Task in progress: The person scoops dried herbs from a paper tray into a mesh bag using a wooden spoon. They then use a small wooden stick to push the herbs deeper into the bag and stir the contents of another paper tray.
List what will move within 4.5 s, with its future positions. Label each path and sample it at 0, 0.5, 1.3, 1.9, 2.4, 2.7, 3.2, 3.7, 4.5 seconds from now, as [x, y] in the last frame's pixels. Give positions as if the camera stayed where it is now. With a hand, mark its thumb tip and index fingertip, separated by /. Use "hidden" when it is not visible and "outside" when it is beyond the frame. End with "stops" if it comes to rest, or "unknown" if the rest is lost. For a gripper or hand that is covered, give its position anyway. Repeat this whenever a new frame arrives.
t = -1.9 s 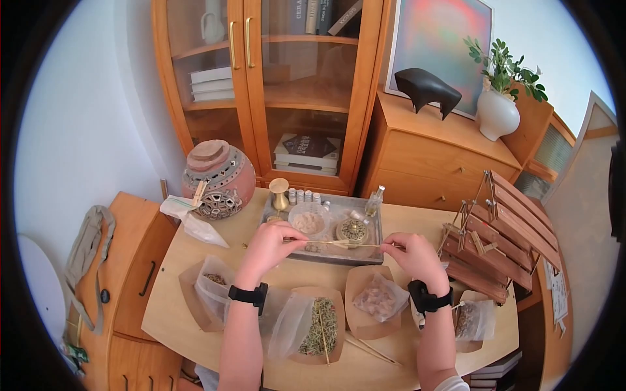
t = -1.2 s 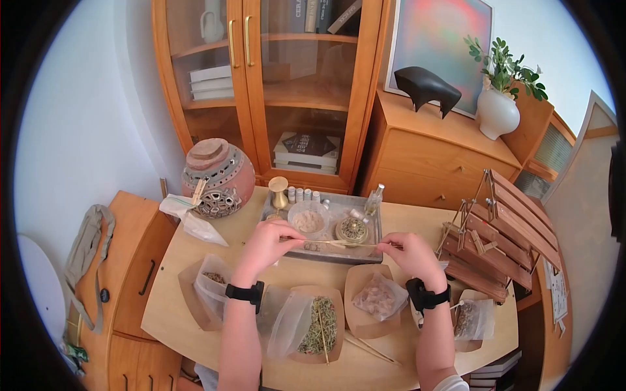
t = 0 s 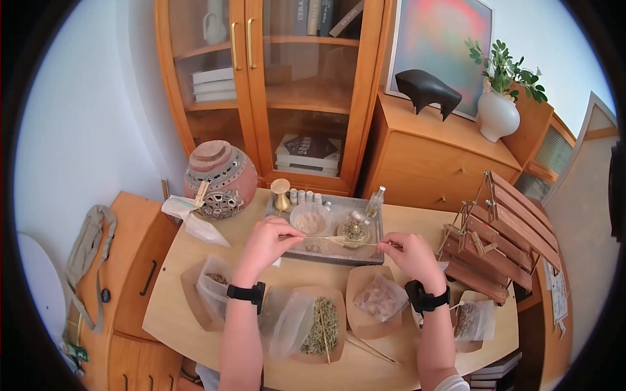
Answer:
long brass spatula: [313, 238] [315, 230] [313, 222] [332, 230] [326, 227] [325, 228] [321, 226] [323, 228] [323, 231]
thin brass stick: [364, 243] [367, 239] [368, 227] [361, 233] [378, 225] [371, 229] [356, 233] [368, 229] [371, 230]
left hand: [299, 241]/[300, 235] [301, 235]/[302, 229] [302, 230]/[301, 224] [318, 238]/[316, 236] [313, 234]/[311, 232] [312, 234]/[310, 233] [311, 231]/[310, 233] [311, 233]/[310, 235] [312, 237]/[310, 235]
right hand: [382, 247]/[382, 245] [382, 244]/[385, 242] [376, 234]/[378, 233] [370, 239]/[371, 237] [378, 237]/[378, 240] [377, 238]/[379, 240] [369, 242]/[367, 244] [376, 241]/[374, 241] [376, 242]/[375, 242]

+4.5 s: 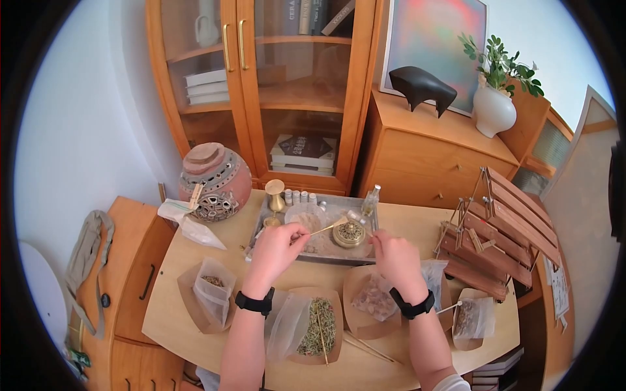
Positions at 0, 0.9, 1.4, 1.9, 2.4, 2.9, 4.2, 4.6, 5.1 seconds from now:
long brass spatula: [318, 232] [319, 233] [316, 232] [316, 231] [314, 230] [312, 231] [313, 231] [278, 236] [279, 248]
thin brass stick: [366, 230] [355, 239] [362, 233] [369, 231] [357, 241] [356, 239] [361, 224] [352, 226] [345, 251]
left hand: [307, 237]/[305, 236] [306, 239]/[304, 236] [303, 236]/[302, 233] [303, 237]/[300, 233] [302, 236]/[301, 232] [301, 236]/[299, 232] [301, 235]/[299, 233] [277, 252]/[272, 255] [272, 261]/[266, 262]
right hand: [372, 242]/[371, 242] [367, 245]/[366, 246] [370, 244]/[369, 245] [372, 242]/[370, 244] [369, 244]/[367, 247] [362, 246]/[363, 244] [369, 240]/[370, 243] [366, 245]/[368, 247] [359, 264]/[361, 266]

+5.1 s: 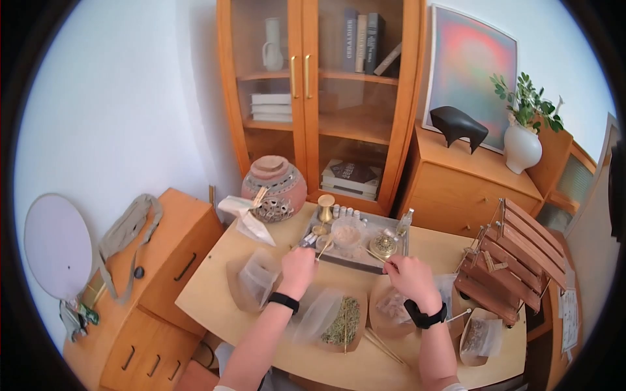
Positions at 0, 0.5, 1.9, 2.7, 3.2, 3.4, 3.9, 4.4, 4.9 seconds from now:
long brass spatula: [323, 250] [315, 264] stops
thin brass stick: [378, 256] hidden [388, 318] stops
wooden tongs: [382, 346] [382, 346] [384, 344] [343, 328] [362, 326] [359, 320] [352, 331] [349, 330] [353, 321]
translucent mesh bag for green herbs: [315, 315] [315, 315] [315, 311] [307, 304] [308, 305] [311, 309] stops
left hand: [315, 261]/[309, 261] [282, 324]/[282, 319] [303, 329]/[287, 310] [296, 322]/[275, 306] [299, 323]/[274, 305] [304, 328]/[279, 307] [304, 329]/[281, 308] [302, 329]/[280, 309] [307, 330]/[287, 310]
right hand: [388, 266]/[389, 270] [403, 286]/[408, 290] [387, 352]/[395, 339] [352, 335]/[352, 329] [368, 333]/[369, 328] [367, 330]/[368, 324] [360, 338]/[363, 332] [357, 338]/[360, 334] [362, 334]/[364, 329]

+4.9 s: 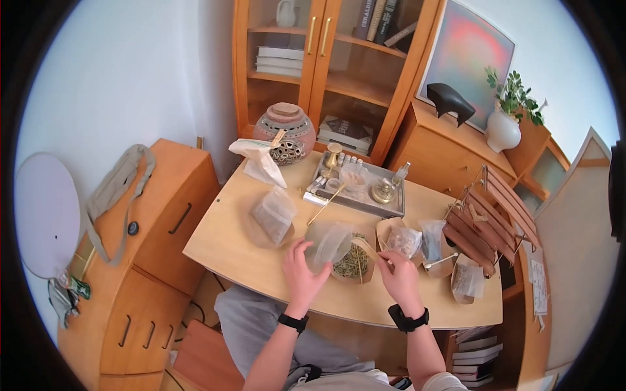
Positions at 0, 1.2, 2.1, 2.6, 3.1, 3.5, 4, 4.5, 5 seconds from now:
wooden tongs: [370, 251] [385, 272] [373, 265] [380, 265] [368, 253] [379, 258] [377, 257] [383, 252] [376, 275]
right hand: [380, 262]/[381, 258] [390, 283]/[388, 277] [381, 275]/[382, 277] [387, 276]/[388, 273] [377, 267]/[379, 263] [386, 268]/[389, 270] [384, 267]/[384, 265] [391, 265]/[392, 264] [384, 282]/[387, 282]

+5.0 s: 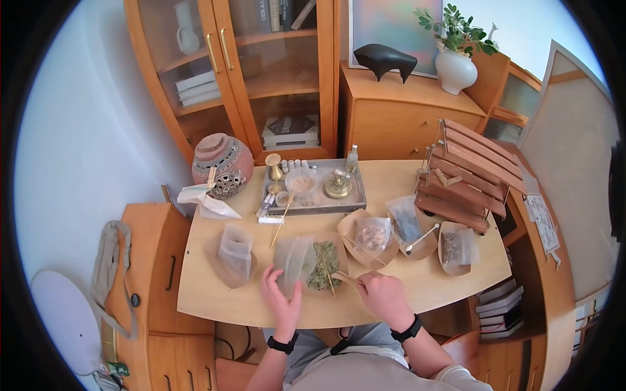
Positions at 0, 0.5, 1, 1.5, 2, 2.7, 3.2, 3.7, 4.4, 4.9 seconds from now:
wooden tongs: [349, 281] [349, 268] [354, 272] [347, 281] [336, 263] [342, 271] [323, 268] [344, 261] [329, 262] [343, 270]
right hand: [359, 285]/[363, 284] [362, 278]/[363, 274] [364, 278]/[368, 274] [358, 288]/[360, 285] [351, 270]/[352, 264] [354, 277]/[356, 275] [336, 274]/[337, 269] [352, 267]/[359, 271] [342, 268]/[345, 268] [354, 272]/[361, 277]

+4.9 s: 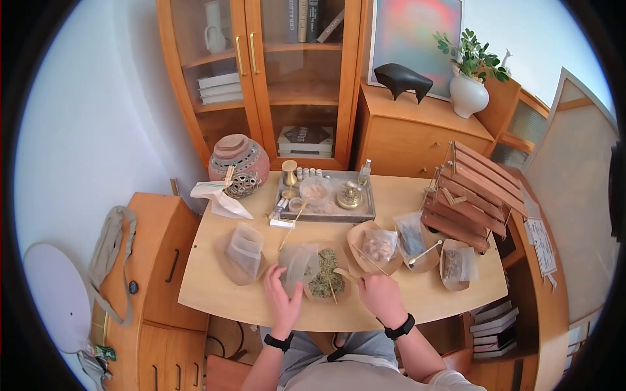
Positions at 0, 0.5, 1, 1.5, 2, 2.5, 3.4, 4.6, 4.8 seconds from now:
wooden tongs: [349, 277] [338, 273] [328, 268] [333, 286] [334, 284] [338, 278] [318, 289] [331, 276] [330, 278]
left hand: [300, 284]/[283, 270] [298, 284]/[283, 270] [301, 284]/[284, 270] [294, 284]/[280, 270] [296, 283]/[279, 270] [296, 283]/[280, 270] [287, 282]/[274, 270] stops
right hand: [359, 279]/[366, 285] [347, 276]/[355, 280] [343, 274]/[346, 274] [345, 291]/[349, 288] [344, 289]/[351, 285] [350, 284]/[356, 285] [330, 294]/[335, 289] [340, 279]/[349, 282] [340, 281]/[346, 284]

